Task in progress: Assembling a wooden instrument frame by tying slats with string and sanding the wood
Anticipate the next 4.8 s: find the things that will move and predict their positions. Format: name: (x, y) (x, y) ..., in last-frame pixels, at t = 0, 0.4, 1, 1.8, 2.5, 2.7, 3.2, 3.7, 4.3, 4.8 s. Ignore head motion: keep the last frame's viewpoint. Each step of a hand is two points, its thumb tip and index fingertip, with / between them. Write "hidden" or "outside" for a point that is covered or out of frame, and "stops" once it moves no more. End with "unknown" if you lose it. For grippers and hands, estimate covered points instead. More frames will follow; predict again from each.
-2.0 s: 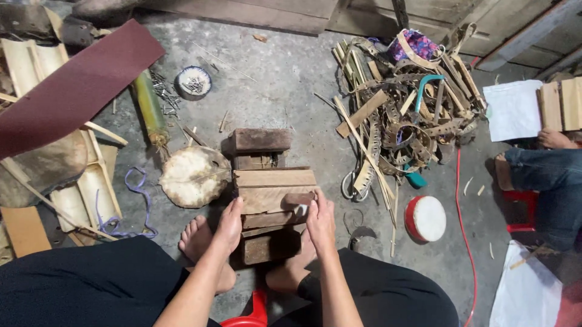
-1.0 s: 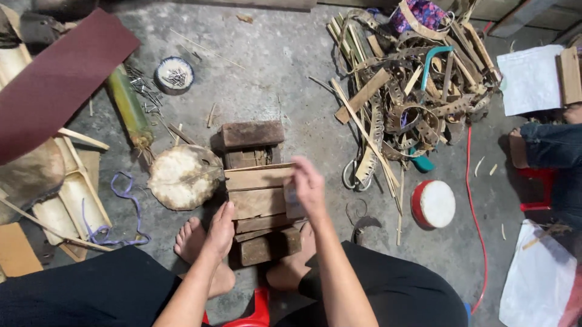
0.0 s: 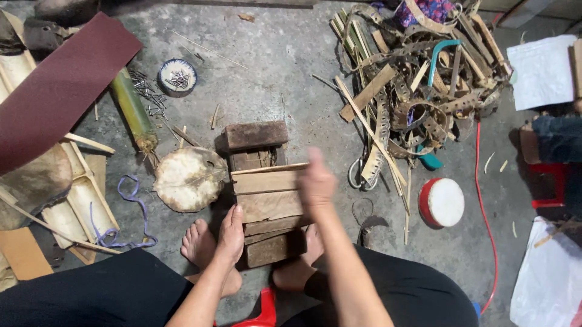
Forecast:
wooden slat frame tied with purple string: (270, 200) (277, 193) (278, 198) (274, 205) (284, 204) (280, 208) (282, 207) (284, 206) (289, 208) (290, 205)
small sandpaper piece with white backing: hidden hidden hidden (297, 197) (279, 197) (328, 200) (338, 200) (347, 203) (310, 201) (290, 211)
left hand: (237, 205)/(236, 203) (235, 204)/(233, 201) (236, 206)/(234, 202) (258, 212)/(256, 207) (237, 201)/(249, 193) (244, 203)/(253, 198) (249, 205)/(258, 203) (249, 209)/(256, 207) stops
right hand: (301, 171)/(303, 160) (259, 173)/(257, 171) (288, 176)/(289, 165) (310, 170)/(313, 156) (241, 173)/(235, 160) (297, 168)/(297, 150) (301, 175)/(312, 146) (322, 170)/(327, 149) (290, 175)/(286, 155) (275, 178)/(266, 163)

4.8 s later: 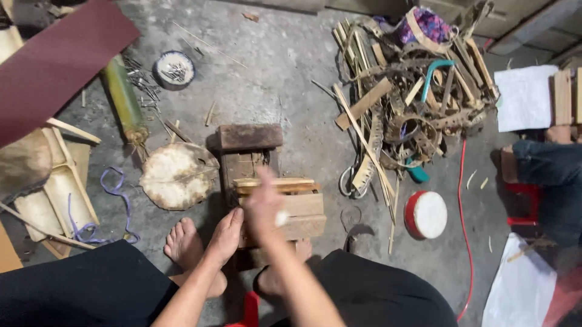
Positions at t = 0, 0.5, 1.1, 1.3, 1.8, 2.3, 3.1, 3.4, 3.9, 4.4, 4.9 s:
wooden slat frame tied with purple string: (280, 211) (274, 212) (269, 200) (270, 202) (268, 206) (268, 206) (275, 207) (274, 206) (271, 208) (272, 213) (274, 212)
small sandpaper piece with white backing: (281, 217) hidden hidden hidden (294, 199) (291, 209) (319, 239) (314, 237) (290, 234) (278, 209) (310, 204)
left hand: (239, 212)/(246, 212) (239, 209)/(240, 211) (250, 226)/(241, 215) (248, 219)/(241, 211) (245, 218)/(248, 212) (240, 216)/(233, 205) (245, 225)/(237, 202) (241, 223)/(233, 207) (233, 213)/(229, 205) (243, 213)/(258, 214) (245, 211)/(254, 220)
right hand: (267, 183)/(260, 168) (347, 192)/(342, 191) (304, 212)/(306, 211) (337, 202)/(340, 196) (306, 189)/(306, 180) (305, 192)/(301, 186) (263, 222)/(268, 195) (259, 212)/(268, 189) (282, 200)/(283, 185) (292, 198)/(294, 184) (309, 195)/(311, 184)

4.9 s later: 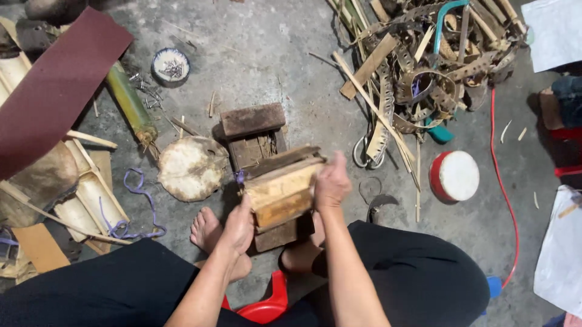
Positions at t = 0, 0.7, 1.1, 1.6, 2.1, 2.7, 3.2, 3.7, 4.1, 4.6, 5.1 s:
small sandpaper piece with white backing: (317, 176) (244, 206) (265, 195) (293, 180) (297, 176) (291, 179) (327, 166) (314, 182) (279, 198) (326, 183) (275, 207)
left hand: (253, 190)/(263, 198) (247, 189)/(262, 193) (247, 201)/(258, 199) (251, 195)/(265, 194) (257, 191)/(268, 190) (250, 194)/(265, 193) (255, 193)/(269, 190) (253, 191)/(266, 193) stops
right hand: (316, 167)/(315, 156) (258, 188)/(251, 180) (264, 183)/(259, 180) (306, 163)/(304, 147) (285, 190)/(303, 187) (282, 205)/(296, 209) (314, 177)/(319, 185) (302, 194)/(303, 195) (279, 207)/(280, 212) (312, 193)/(315, 196) (278, 215)/(280, 216)

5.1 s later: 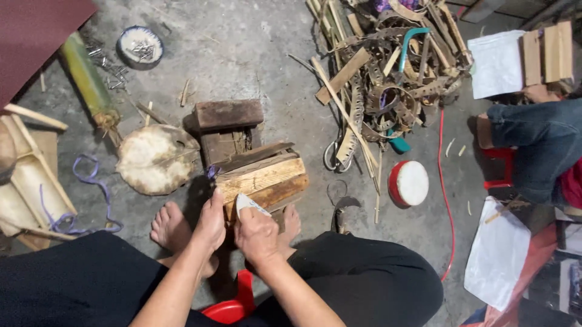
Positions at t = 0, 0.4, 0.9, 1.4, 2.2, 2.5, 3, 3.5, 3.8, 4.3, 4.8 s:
wooden slat frame tied with purple string: (260, 182) (261, 185) (260, 186) (265, 189) (262, 190) (261, 190) (261, 190) (261, 189) (260, 190) (259, 194) (262, 190)
small sandpaper piece with white backing: (249, 205) (238, 203) (295, 174) (281, 170) (309, 171) (254, 196) (306, 167) (283, 173) (247, 217) (314, 185) (253, 193)
left hand: (222, 188)/(233, 191) (221, 189)/(232, 193) (224, 192)/(236, 196) (236, 192)/(250, 193) (233, 193)/(247, 188) (222, 192)/(236, 193) (224, 190)/(239, 191) (229, 192)/(240, 190) (223, 189)/(241, 188) (233, 202)/(237, 193) (236, 195)/(240, 202)
right hand: (252, 214)/(253, 214) (245, 218)/(249, 218) (284, 192)/(282, 188) (272, 188)/(275, 190) (300, 186)/(303, 185) (254, 212)/(257, 209) (303, 180)/(307, 179) (271, 189)/(271, 186) (258, 224)/(255, 222) (314, 183)/(312, 181) (249, 210)/(251, 205)

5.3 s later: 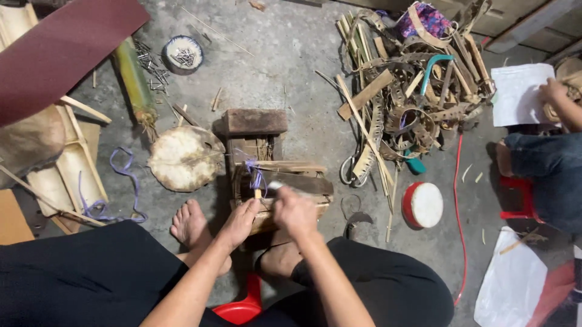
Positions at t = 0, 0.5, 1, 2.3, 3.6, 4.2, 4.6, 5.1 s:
wooden slat frame tied with purple string: (286, 195) (280, 193) (280, 193) (280, 192) (268, 197) (276, 195) stops
small sandpaper piece with white backing: (277, 187) (317, 179) (328, 205) (282, 196) (308, 185) (310, 182) (297, 194) (280, 198)
left hand: (256, 199)/(265, 203) (252, 193)/(261, 194) (254, 192)/(257, 195) (258, 202)/(255, 201) (234, 180)/(239, 188) (248, 187)/(253, 183) (252, 189)/(253, 184) (254, 193)/(260, 187)
right hand: (277, 201)/(280, 201) (311, 193)/(313, 195) (330, 195)/(326, 195) (280, 211)/(270, 200) (302, 201)/(298, 189) (310, 199)/(308, 191) (307, 192)/(306, 188) (293, 185)/(291, 173)

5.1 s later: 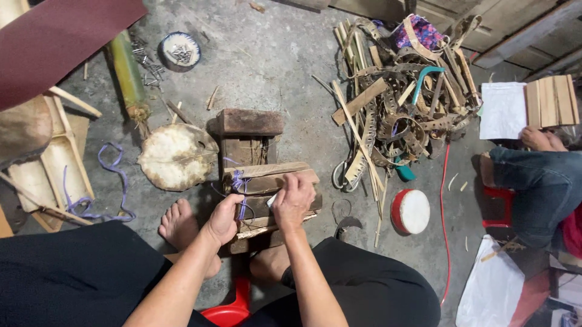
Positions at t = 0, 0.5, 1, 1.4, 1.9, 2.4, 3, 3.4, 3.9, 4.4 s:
small sandpaper piece with white backing: (274, 201) (292, 193) (297, 195) (304, 192) (309, 190) (295, 199) (261, 208) (301, 227) (281, 214) (263, 202)
left hand: (248, 195)/(253, 190) (247, 192)/(251, 197) (240, 199)/(247, 201) (239, 195)/(246, 194) (244, 196)/(253, 194) (237, 193)/(246, 194) (239, 193)/(251, 194) (235, 193)/(244, 193) (236, 196)/(240, 199) (236, 196)/(241, 200)
right hand: (286, 188)/(285, 176) (305, 178)/(306, 167) (314, 172)/(321, 162) (294, 206)/(304, 196) (292, 197)/(295, 201) (310, 194)/(311, 202) (255, 219)/(274, 208) (310, 210)/(307, 204) (301, 202)/(295, 198) (285, 212)/(278, 200)

